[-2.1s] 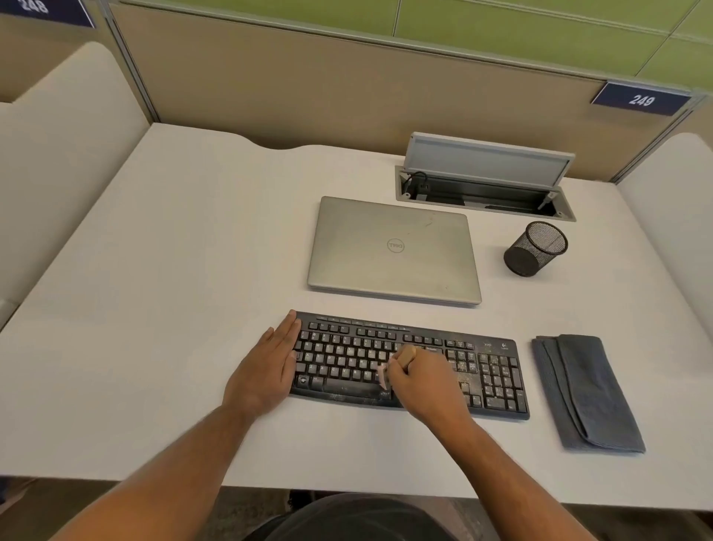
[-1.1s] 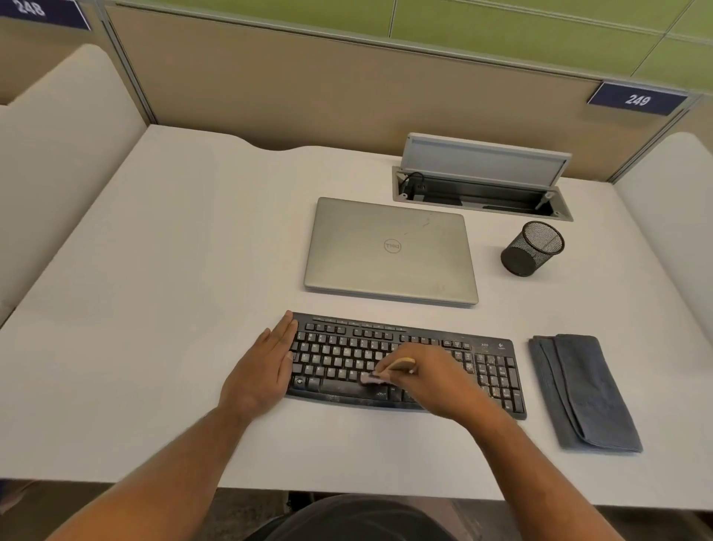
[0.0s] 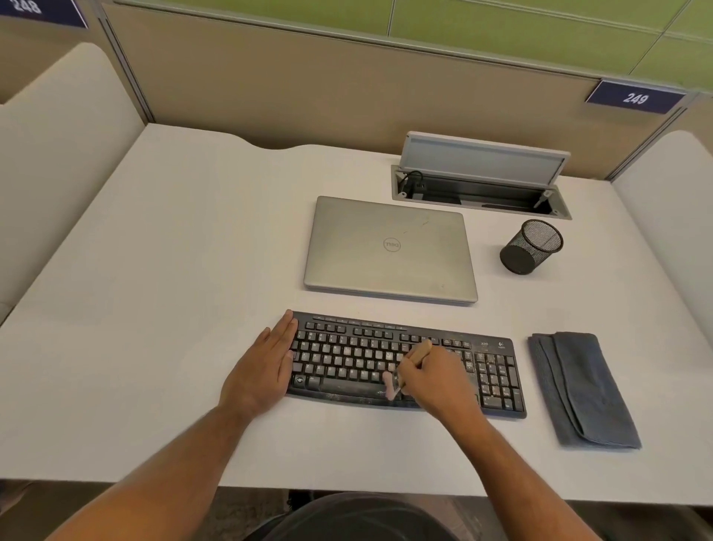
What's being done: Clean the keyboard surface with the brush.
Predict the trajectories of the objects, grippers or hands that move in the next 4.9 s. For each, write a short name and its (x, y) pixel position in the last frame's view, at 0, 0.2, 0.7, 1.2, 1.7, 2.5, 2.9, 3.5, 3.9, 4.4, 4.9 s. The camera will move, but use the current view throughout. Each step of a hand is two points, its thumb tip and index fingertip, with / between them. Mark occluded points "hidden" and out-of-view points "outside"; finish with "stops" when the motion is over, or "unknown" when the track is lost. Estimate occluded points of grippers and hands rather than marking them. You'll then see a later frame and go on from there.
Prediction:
small wooden-handled brush: (407, 367) (414, 361) (408, 373) (421, 361) (418, 369) (419, 374) (428, 367) (430, 370) (412, 369) (432, 375) (433, 368)
right hand: (410, 360)/(407, 385) (414, 355)/(407, 377) (409, 366)/(408, 389) (421, 353)/(416, 374) (417, 358)/(416, 383) (422, 370)/(419, 394) (433, 362)/(430, 390) (434, 362)/(435, 389) (408, 368)/(401, 370) (432, 369)/(427, 395) (433, 364)/(426, 380)

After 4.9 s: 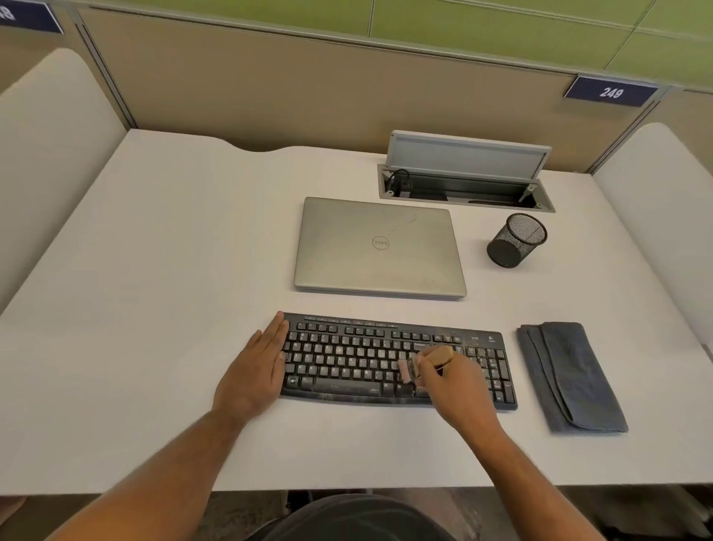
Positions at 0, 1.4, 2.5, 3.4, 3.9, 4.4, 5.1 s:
small wooden-handled brush: (424, 363) (424, 367) (453, 345) (460, 380) (463, 403) (457, 412) (446, 416)
right hand: (425, 358)/(418, 374) (421, 361)/(419, 374) (453, 339)/(451, 356) (459, 373)/(449, 390) (461, 398)/(450, 406) (455, 413)/(445, 400) (436, 411)/(437, 407)

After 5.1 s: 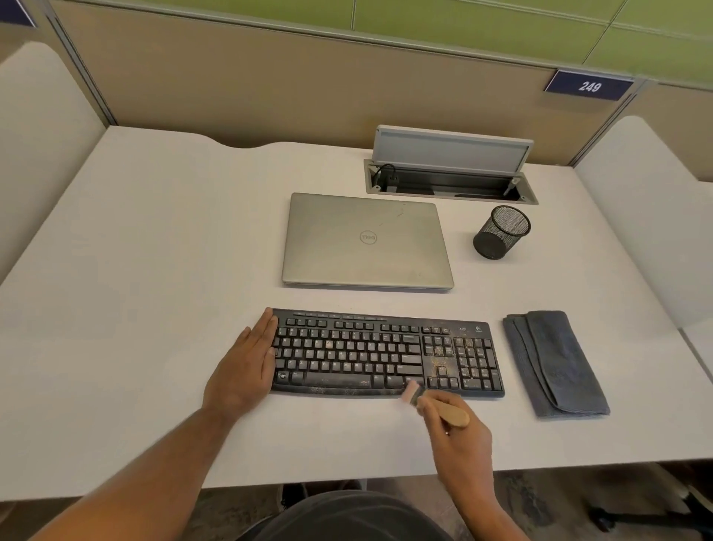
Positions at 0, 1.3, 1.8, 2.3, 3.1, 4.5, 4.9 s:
small wooden-handled brush: (435, 405) (433, 363) (427, 370) (422, 386) (442, 412) (413, 386) (399, 376)
right hand: (424, 401)/(425, 397) (430, 341)/(433, 363) (420, 361)/(416, 371) (416, 378)/(413, 387) (439, 407)/(436, 416) (408, 379)/(400, 390) (392, 367)/(388, 386)

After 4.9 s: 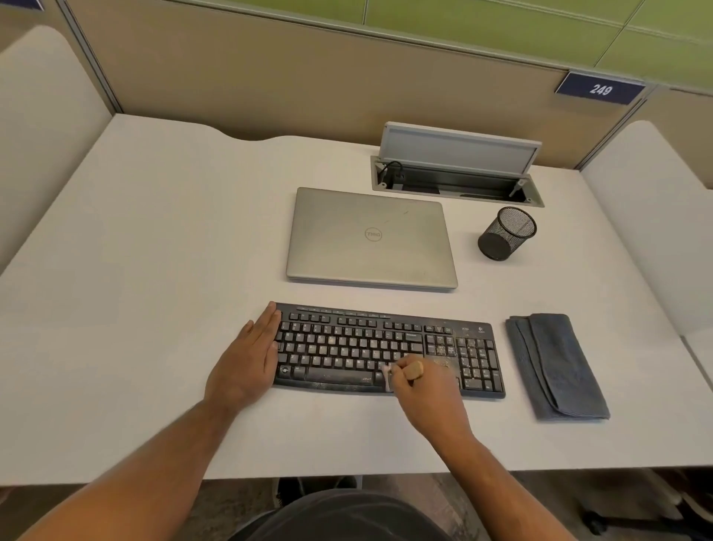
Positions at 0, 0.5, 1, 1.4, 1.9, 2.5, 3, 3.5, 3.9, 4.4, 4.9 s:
small wooden-handled brush: (402, 374) (402, 374) (409, 374) (432, 378) (419, 394) (404, 402) (404, 379) (391, 370) (395, 376) (395, 401) (373, 416)
right hand: (395, 365)/(391, 384) (399, 366)/(399, 387) (405, 367)/(395, 372) (426, 375)/(418, 371) (415, 390)/(407, 386) (399, 398)/(393, 390) (400, 372)/(392, 383) (390, 364)/(380, 379) (391, 367)/(382, 382) (390, 394)/(382, 392) (366, 407)/(360, 408)

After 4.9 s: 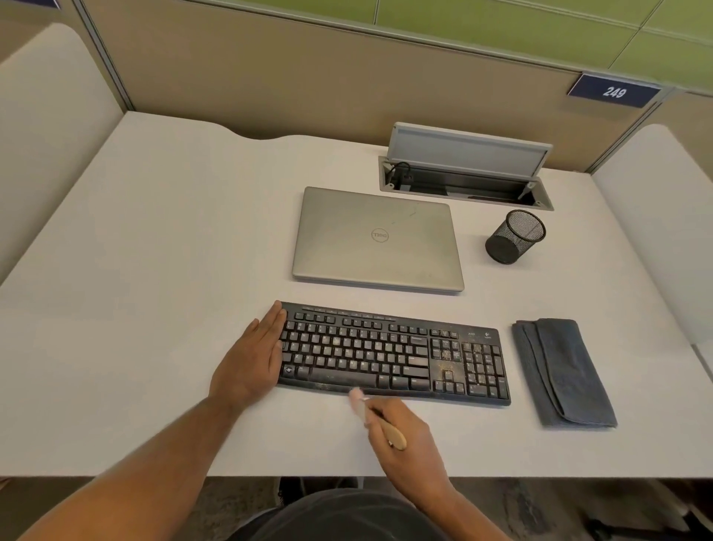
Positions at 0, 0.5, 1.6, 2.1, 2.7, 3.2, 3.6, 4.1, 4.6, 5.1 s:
small wooden-handled brush: (377, 418) (371, 408) (354, 381) (335, 378) (336, 372) (323, 360) (318, 364) (361, 400) (317, 403) (324, 384)
right hand: (369, 409)/(363, 409) (365, 397)/(357, 397) (347, 372)/(341, 383) (328, 368)/(321, 380) (332, 364)/(322, 370) (316, 355)/(306, 359) (310, 358)/(304, 364) (354, 395)/(352, 390) (300, 408)/(302, 385) (312, 381)/(309, 380)

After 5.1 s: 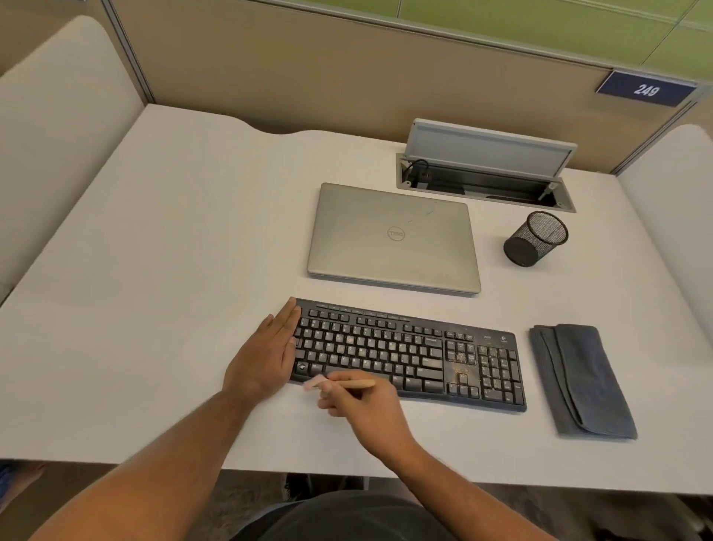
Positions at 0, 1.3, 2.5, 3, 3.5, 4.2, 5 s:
small wooden-handled brush: (339, 384) (405, 410) (416, 408) (368, 358) (326, 305) (323, 296) (380, 298)
left hand: (290, 339)/(296, 307) (290, 339)/(297, 307) (291, 337)/(297, 306) (291, 339)/(297, 308) (289, 338)/(288, 300) (286, 338)/(283, 296) (287, 339)/(296, 309)
right hand: (327, 380)/(324, 379) (400, 411)/(396, 397) (409, 404)/(401, 401) (362, 353)/(358, 359) (325, 299)/(318, 303) (321, 301)/(317, 296) (382, 295)/(376, 296)

